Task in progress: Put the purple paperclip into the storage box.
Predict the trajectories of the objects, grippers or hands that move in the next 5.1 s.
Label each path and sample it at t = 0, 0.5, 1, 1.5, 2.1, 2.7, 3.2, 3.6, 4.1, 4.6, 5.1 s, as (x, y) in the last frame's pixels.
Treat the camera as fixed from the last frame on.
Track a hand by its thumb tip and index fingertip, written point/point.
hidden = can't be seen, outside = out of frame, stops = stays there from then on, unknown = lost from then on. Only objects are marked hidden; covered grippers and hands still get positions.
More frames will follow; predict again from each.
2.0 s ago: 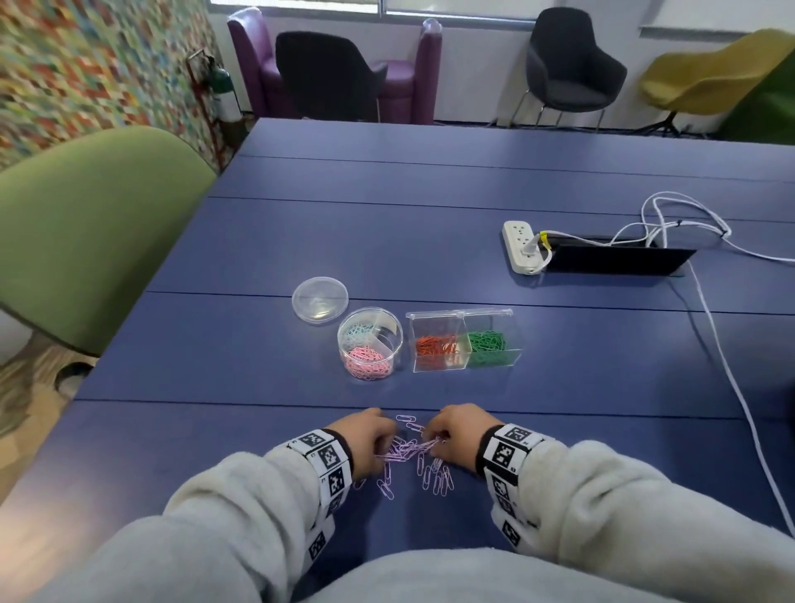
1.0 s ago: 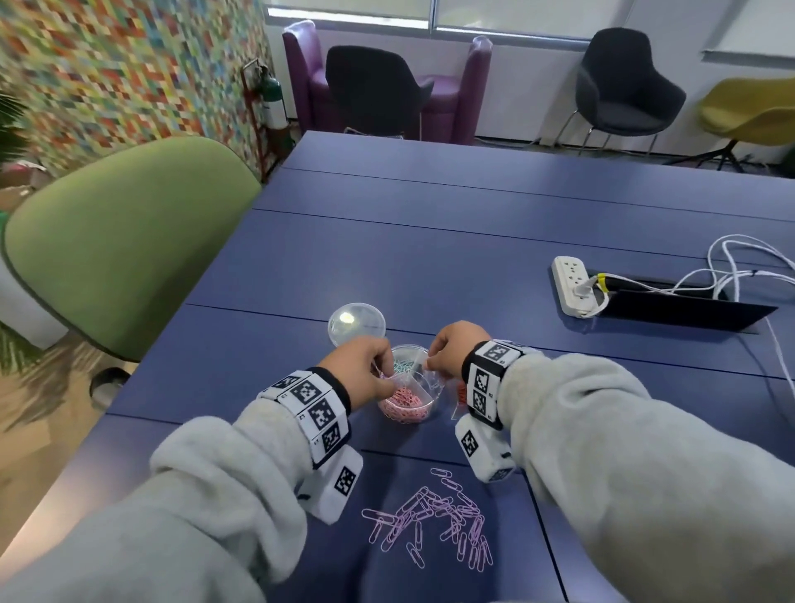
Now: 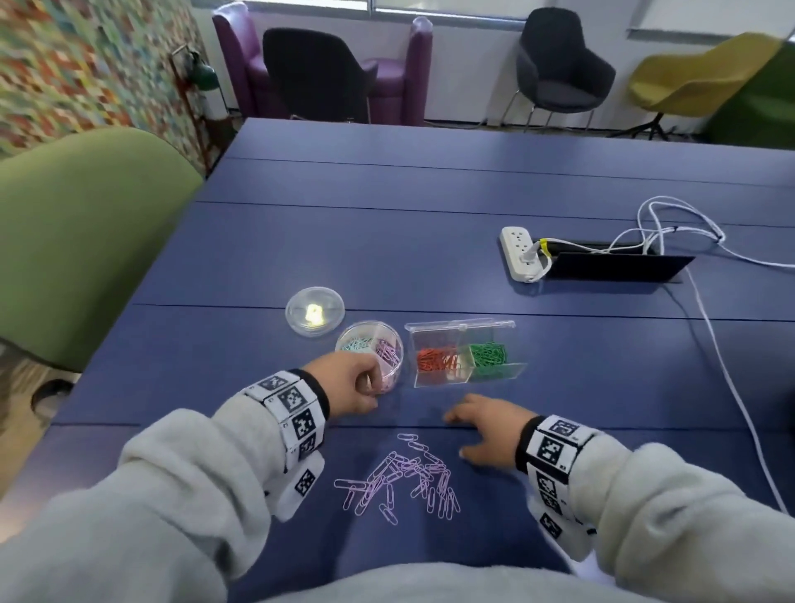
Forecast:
purple paperclips: (404, 479) (403, 481) (406, 492) (417, 495) (414, 505) stops
left hand: (376, 400)/(377, 389) (358, 506)/(367, 455) (393, 532)/(401, 440) (398, 504)/(402, 458) (398, 498)/(400, 481) (378, 490)/(381, 489) (331, 415)/(331, 415) (343, 358)/(339, 354) (387, 336)/(388, 333) (383, 335)/(389, 327) (340, 456)/(353, 441)
right hand: (457, 449)/(442, 416) (447, 509)/(420, 445) (427, 507)/(402, 431) (429, 510)/(416, 446) (433, 483)/(430, 475) (446, 489)/(442, 484) (410, 363)/(412, 363) (385, 341)/(385, 339) (438, 360)/(427, 352) (453, 396)/(445, 391) (481, 511)/(470, 482)

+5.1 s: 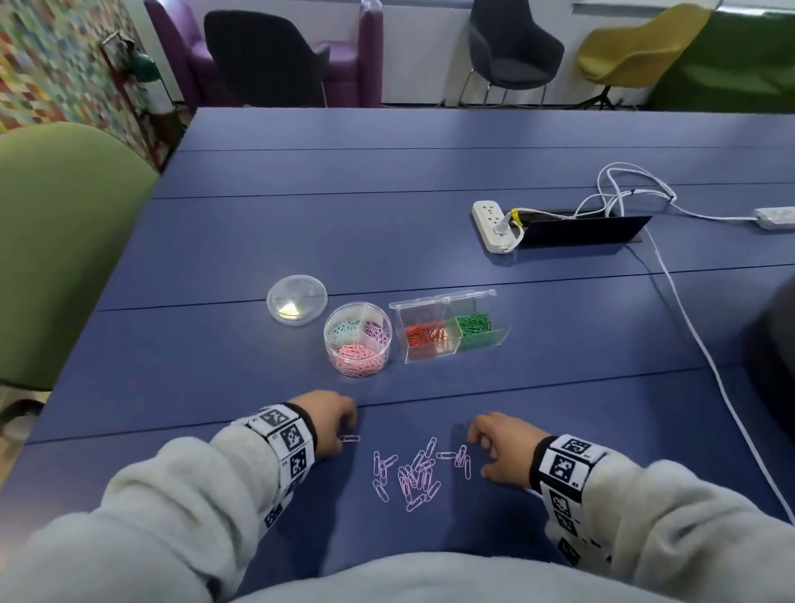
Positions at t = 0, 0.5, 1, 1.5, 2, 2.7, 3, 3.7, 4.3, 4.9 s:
left hand: (341, 436)/(351, 421) (387, 495)/(389, 439) (412, 494)/(403, 447) (372, 495)/(383, 443) (400, 505)/(411, 456) (396, 476)/(393, 468) (383, 468)/(385, 461) (314, 373)/(296, 374) (373, 310)/(364, 306) (352, 364)/(358, 360)
right hand: (481, 470)/(468, 444) (426, 486)/(419, 430) (417, 478)/(411, 461) (454, 489)/(444, 439) (419, 521)/(411, 453) (435, 475)/(430, 466) (436, 467)/(430, 465) (401, 332)/(404, 330) (411, 334)/(409, 332) (419, 392)/(390, 373)

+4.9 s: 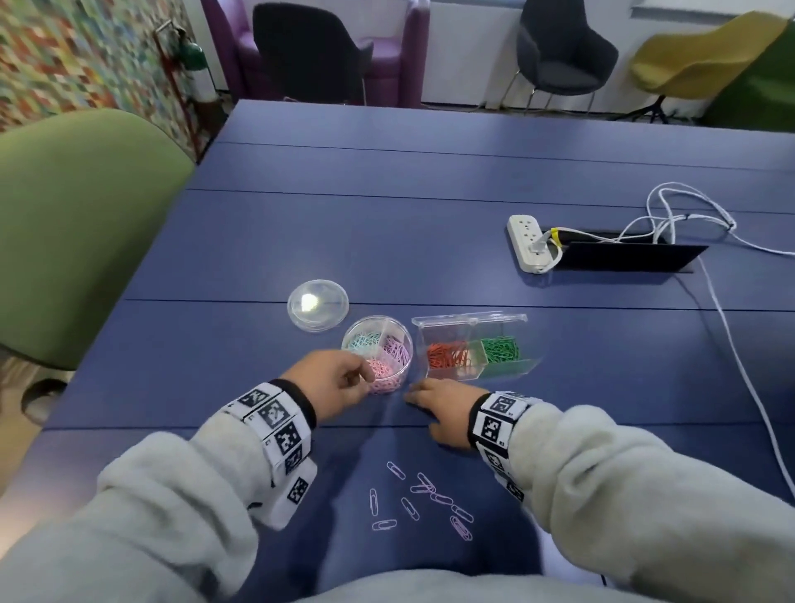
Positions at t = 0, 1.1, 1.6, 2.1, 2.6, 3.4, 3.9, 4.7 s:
purple paperclips: (424, 500) (426, 513) stops
left hand: (367, 383)/(375, 379) (394, 519)/(411, 494) (389, 536)/(412, 487) (407, 535)/(420, 492) (408, 502)/(409, 495) (381, 422)/(386, 419) (385, 332)/(386, 323) (405, 495)/(427, 472)
right hand: (435, 418)/(406, 393) (450, 538)/(434, 490) (449, 537)/(419, 479) (443, 525)/(429, 497) (450, 513)/(448, 508) (449, 441)/(453, 444) (401, 337)/(406, 338) (473, 497)/(481, 494)

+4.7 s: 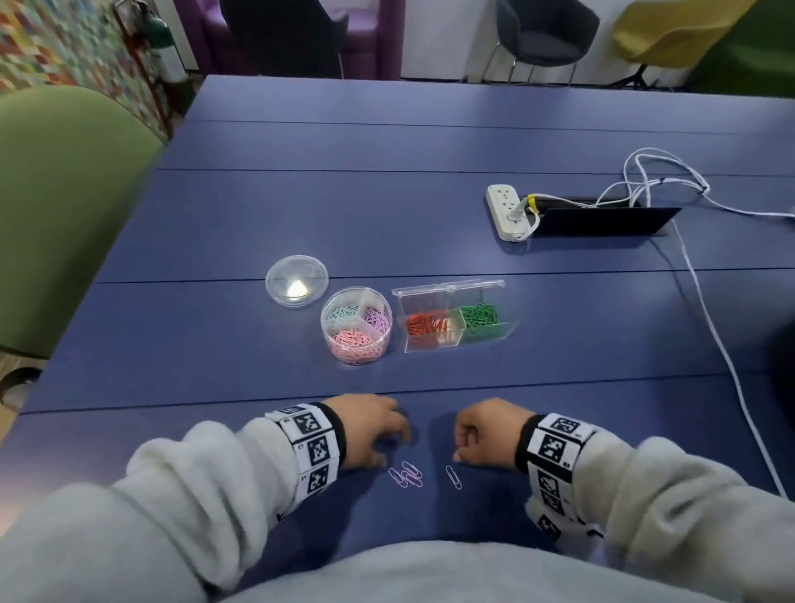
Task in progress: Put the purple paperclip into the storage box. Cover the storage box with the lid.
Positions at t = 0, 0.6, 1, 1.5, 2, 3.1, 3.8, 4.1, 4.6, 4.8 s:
purple paperclips: (409, 475) (415, 477) (414, 481) (401, 475) (379, 451) (377, 311) (376, 319) (311, 314) (209, 316) (209, 315)
round clear divided storage box: (356, 326) (356, 326) (356, 326) (356, 326) (356, 326) (356, 326) (362, 320) (298, 316) (193, 324) (191, 322)
left hand: (388, 456)/(409, 434) (412, 479)/(416, 462) (410, 479)/(407, 467) (399, 467)/(397, 460) (378, 450)/(374, 444) (378, 306)/(369, 298) (373, 359)/(356, 275) (314, 347)/(285, 275) (214, 351)/(167, 281) (216, 347)/(168, 278)
right hand: (454, 454)/(462, 451) (465, 465)/(462, 467) (465, 469)/(464, 472) (488, 461)/(468, 466) (423, 483)/(409, 476) (382, 301)/(387, 296) (361, 255)/(362, 238) (312, 270)/(294, 225) (280, 321)/(258, 272) (288, 317)/(271, 278)

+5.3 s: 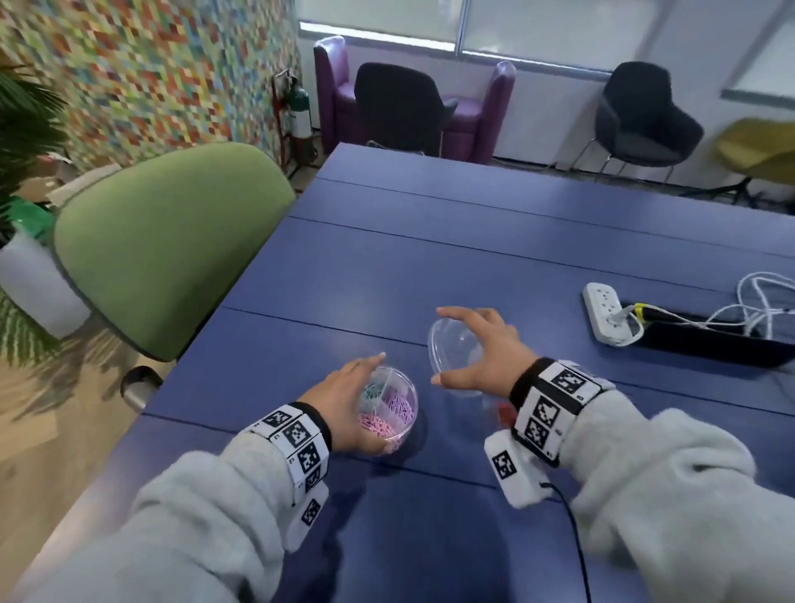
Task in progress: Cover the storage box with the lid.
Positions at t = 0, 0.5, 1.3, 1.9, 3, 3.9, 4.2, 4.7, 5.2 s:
purple paperclips: (400, 407) (448, 474) hidden hidden hidden hidden hidden hidden hidden
round clear divided storage box: (386, 409) (429, 474) (429, 433) (471, 426) (460, 423) (462, 415) (456, 402) (434, 391) (434, 387)
round clear lid: (457, 356) (484, 458) (452, 412) (497, 407) (499, 423) (493, 403) (487, 393) (437, 383) (437, 379)
left hand: (391, 447)/(383, 350) (424, 528)/(412, 400) (436, 487)/(440, 389) (477, 487)/(481, 367) (469, 458)/(455, 392) (492, 430)/(513, 393) (476, 428)/(469, 376) (441, 451)/(437, 340) (429, 426)/(424, 349)
right hand: (431, 380)/(434, 314) (460, 510)/(482, 410) (433, 456)/(465, 376) (467, 453)/(495, 360) (461, 472)/(471, 354) (468, 442)/(466, 329) (459, 416)/(460, 326) (417, 433)/(450, 321) (573, 377)/(594, 351)

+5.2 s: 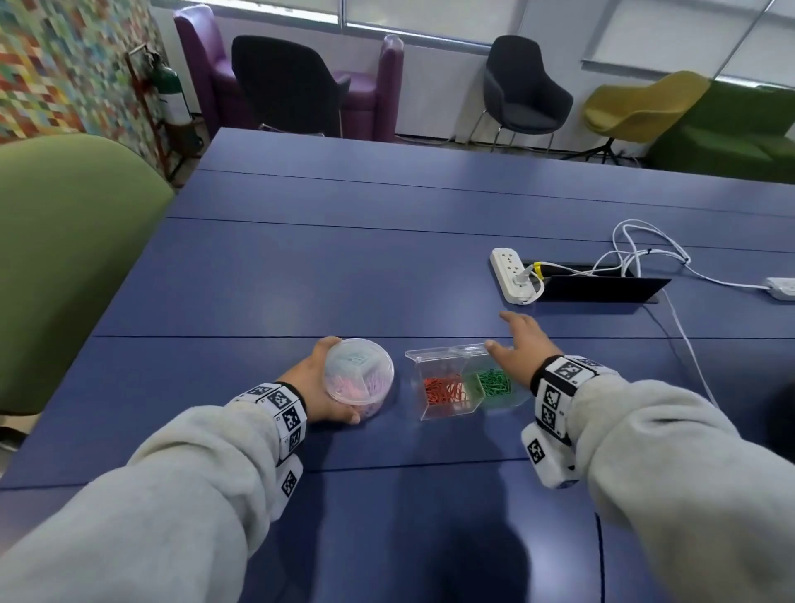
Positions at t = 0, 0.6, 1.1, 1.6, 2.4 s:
clear rectangular hinged box of red and green clips: (466, 380) (483, 396) (494, 399) (510, 383) (491, 383)
left hand: (358, 419)/(342, 341) (410, 367)/(408, 356) (421, 361)/(421, 360) (435, 350)/(433, 318) (416, 386)/(409, 356)
right hand: (486, 340)/(502, 312) (525, 381)/(515, 357) (523, 377)/(513, 374) (525, 360)/(517, 352) (503, 390)/(490, 368)

